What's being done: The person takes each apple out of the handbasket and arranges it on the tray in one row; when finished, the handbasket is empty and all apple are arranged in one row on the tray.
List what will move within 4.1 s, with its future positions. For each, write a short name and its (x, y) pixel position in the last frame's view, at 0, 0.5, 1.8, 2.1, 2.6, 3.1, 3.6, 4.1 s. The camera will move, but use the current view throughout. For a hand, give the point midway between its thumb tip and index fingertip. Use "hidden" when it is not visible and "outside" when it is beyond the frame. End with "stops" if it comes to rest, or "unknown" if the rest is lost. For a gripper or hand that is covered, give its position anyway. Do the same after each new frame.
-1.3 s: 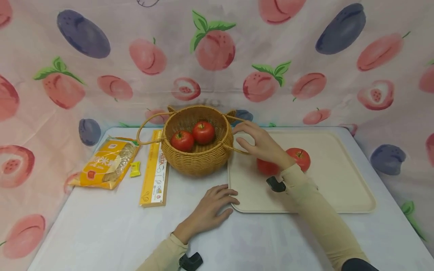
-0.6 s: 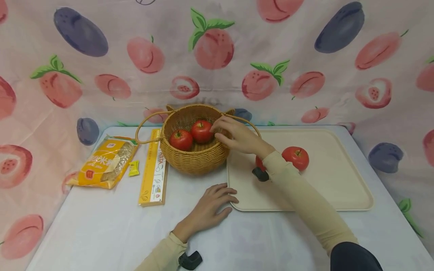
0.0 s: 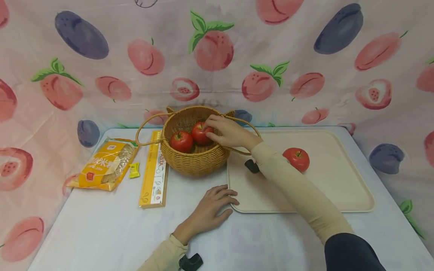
red apple: (201, 133) (201, 134) (199, 137) (202, 140) (202, 144) (200, 144) (199, 141) (200, 133)
right hand: (205, 133) (201, 133) (197, 137) (198, 140) (199, 148) (197, 147) (195, 144) (194, 137)

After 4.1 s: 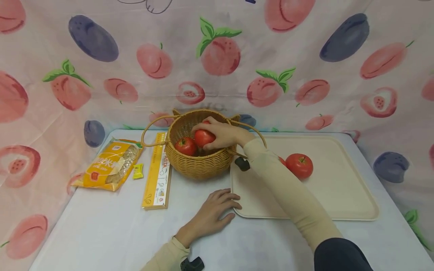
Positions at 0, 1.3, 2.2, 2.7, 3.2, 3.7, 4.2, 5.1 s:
red apple: (205, 136) (214, 133) (230, 136) (242, 139) (255, 143) (269, 151) (278, 157) (288, 161)
right hand: (199, 140) (209, 136) (226, 139) (238, 142) (252, 144) (266, 153) (276, 158) (286, 159)

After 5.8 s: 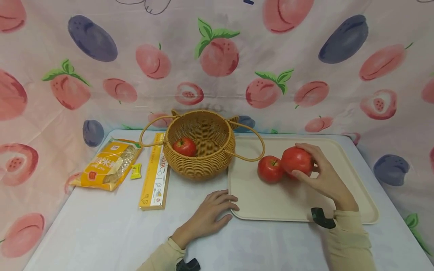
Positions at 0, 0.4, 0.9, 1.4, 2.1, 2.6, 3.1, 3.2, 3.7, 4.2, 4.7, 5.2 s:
red apple: (297, 162) (307, 158) (319, 156) (325, 157) (328, 160) (327, 165) (325, 167) (325, 166) (321, 166) stops
right hand: (296, 158) (306, 156) (317, 154) (324, 154) (326, 156) (325, 158) (323, 159) (323, 160) (317, 161) (318, 159) (317, 156) (308, 152)

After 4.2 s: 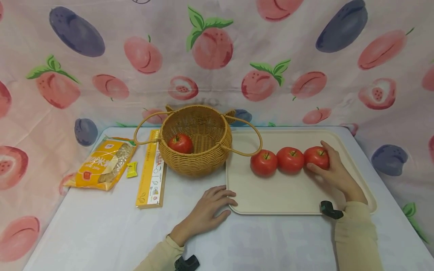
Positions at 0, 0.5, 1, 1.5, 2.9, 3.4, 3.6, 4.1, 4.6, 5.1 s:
right hand: (316, 152) (315, 149) (306, 145) (288, 145) (234, 145) (217, 140) (212, 139) (199, 141) (191, 144) (184, 146)

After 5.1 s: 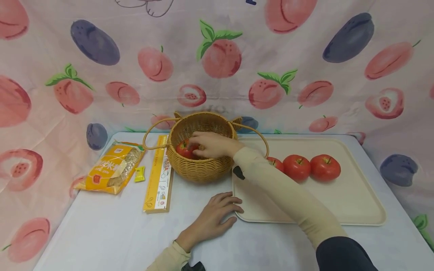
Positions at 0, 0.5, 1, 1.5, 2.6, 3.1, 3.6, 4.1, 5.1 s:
red apple: (187, 150) (188, 151) (187, 152) (188, 152) (195, 156) (195, 150) (202, 142) (209, 138) (228, 139)
right hand: (191, 152) (189, 153) (186, 153) (187, 153) (190, 161) (190, 151) (197, 143) (204, 134) (232, 135)

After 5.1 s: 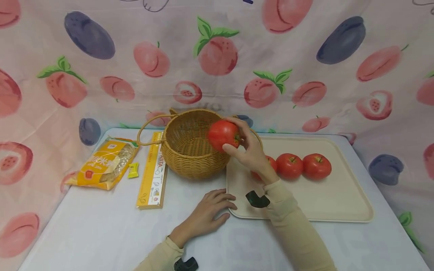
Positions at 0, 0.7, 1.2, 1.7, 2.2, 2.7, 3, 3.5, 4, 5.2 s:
red apple: (224, 136) (254, 149) (266, 152) (281, 149) (297, 149) (311, 149) (317, 149) (328, 150) (338, 152) hidden
right hand: (227, 132) (258, 146) (267, 148) (281, 146) (298, 143) (312, 143) (318, 143) (329, 143) (340, 144) unknown

